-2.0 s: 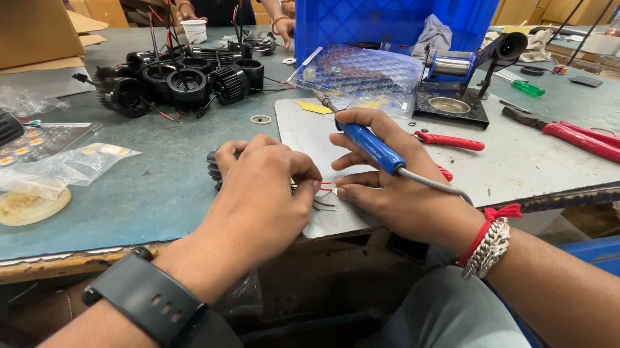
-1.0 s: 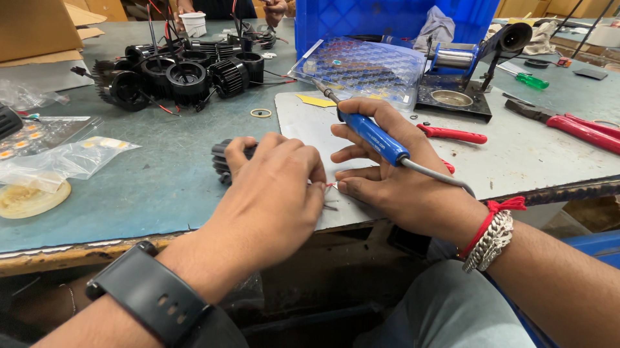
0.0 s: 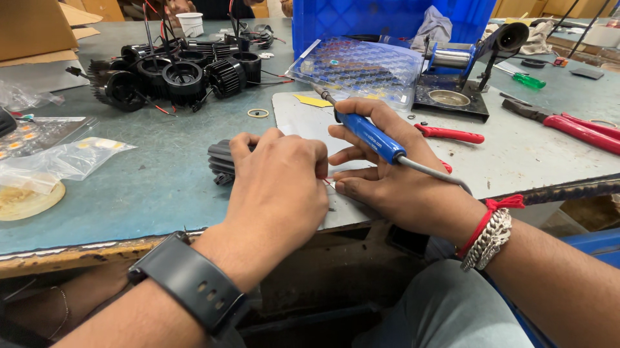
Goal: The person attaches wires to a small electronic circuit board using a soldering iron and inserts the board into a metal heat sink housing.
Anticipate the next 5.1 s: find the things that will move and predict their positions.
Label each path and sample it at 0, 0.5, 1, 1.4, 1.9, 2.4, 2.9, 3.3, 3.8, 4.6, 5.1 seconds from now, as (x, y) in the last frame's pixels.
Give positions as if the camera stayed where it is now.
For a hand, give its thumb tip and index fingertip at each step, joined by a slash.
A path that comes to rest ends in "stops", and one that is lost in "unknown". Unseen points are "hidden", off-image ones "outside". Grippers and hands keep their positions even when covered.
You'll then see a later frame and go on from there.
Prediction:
left hand: (314, 181)/(320, 179) (317, 180)/(319, 183) (313, 183)/(323, 182) (315, 182)/(318, 176) (313, 181)/(319, 175) (319, 180)/(316, 179) (320, 178)/(320, 180) (323, 178)/(319, 185) (323, 174)/(318, 183) (321, 185)/(319, 187) (322, 184)/(315, 190)

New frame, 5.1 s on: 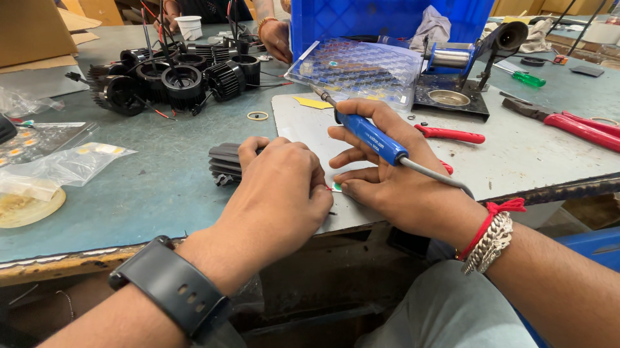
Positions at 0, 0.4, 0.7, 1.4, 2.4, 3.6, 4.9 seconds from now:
blue soldering iron: (361, 129) (361, 127) (362, 126) (362, 126) (364, 127) (473, 60) (498, 140)
right hand: (341, 184)/(337, 112) (341, 182)/(338, 112) (341, 182)/(338, 112) (341, 183)/(337, 112) (342, 182)/(339, 111) (507, 55)/(477, 40) (531, 147)/(501, 123)

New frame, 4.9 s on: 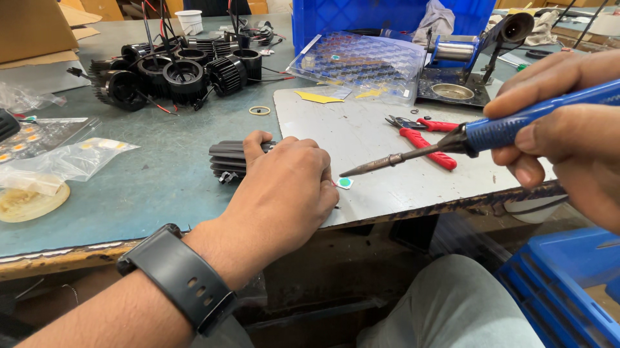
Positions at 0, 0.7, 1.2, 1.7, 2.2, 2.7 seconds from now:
blue soldering iron: (504, 130) (495, 133) (578, 62) (614, 4) (573, 8) (544, 20)
left hand: (323, 183)/(320, 189) (324, 182)/(322, 186) (325, 179)/(320, 185) (324, 178)/(320, 180) (315, 195)/(320, 181) (305, 186)/(319, 186)
right hand: (537, 138)/(507, 114) (535, 137)/(506, 117) (573, 77)/(560, 59) (567, 35)/(575, 15) (540, 29)/(555, 9) (424, 90)/(412, 78)

